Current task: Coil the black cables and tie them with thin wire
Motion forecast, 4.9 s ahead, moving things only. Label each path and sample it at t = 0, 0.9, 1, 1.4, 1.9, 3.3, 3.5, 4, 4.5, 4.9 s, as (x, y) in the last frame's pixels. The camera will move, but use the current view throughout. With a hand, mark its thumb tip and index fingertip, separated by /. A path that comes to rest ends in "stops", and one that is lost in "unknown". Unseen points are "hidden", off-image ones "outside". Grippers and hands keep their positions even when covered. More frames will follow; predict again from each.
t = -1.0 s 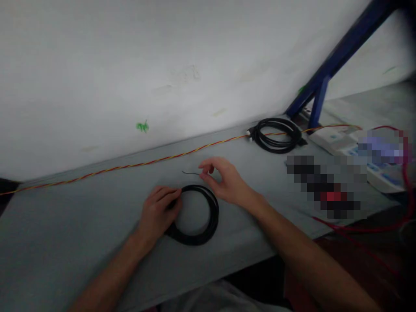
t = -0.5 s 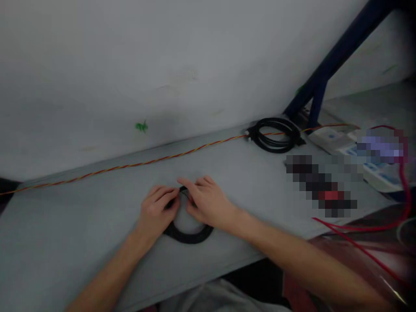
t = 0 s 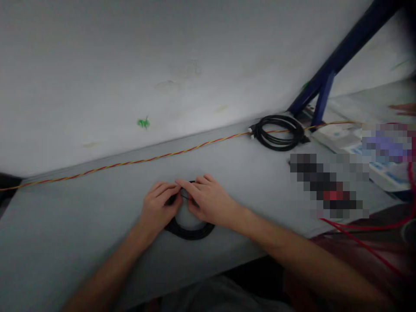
thin wire tie: (185, 196) (182, 188) (182, 188) (179, 186) (178, 185) hidden hidden hidden hidden hidden
left hand: (180, 193)/(183, 192) (181, 192)/(184, 191) (181, 192)/(183, 192) (181, 193)/(182, 194) (179, 192)/(181, 193) (179, 186)/(182, 186) (182, 187)/(184, 190) (182, 212)/(195, 204) (178, 217)/(202, 217) (178, 193)/(179, 185)
right hand: (190, 200)/(177, 182) (187, 194)/(180, 177) (187, 197)/(180, 181) (186, 188)/(175, 171) (184, 185)/(181, 184) (186, 188)/(180, 187) (190, 189)/(182, 190) (189, 191)/(183, 191) (185, 192)/(184, 193) (188, 190)/(179, 186)

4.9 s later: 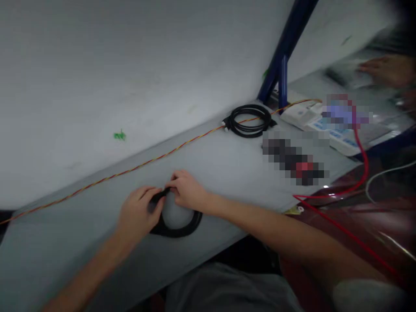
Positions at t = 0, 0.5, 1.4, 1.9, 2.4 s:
coiled black cable: (176, 211) (177, 210) (185, 178) stops
left hand: (163, 197)/(164, 189) (170, 190)/(167, 192) (176, 198)/(174, 187) (178, 199)/(172, 190) (178, 200)/(171, 178)
right hand: (174, 192)/(165, 189) (174, 190)/(169, 189) (197, 165)/(197, 166) (196, 165)/(198, 167) (197, 165)/(205, 171)

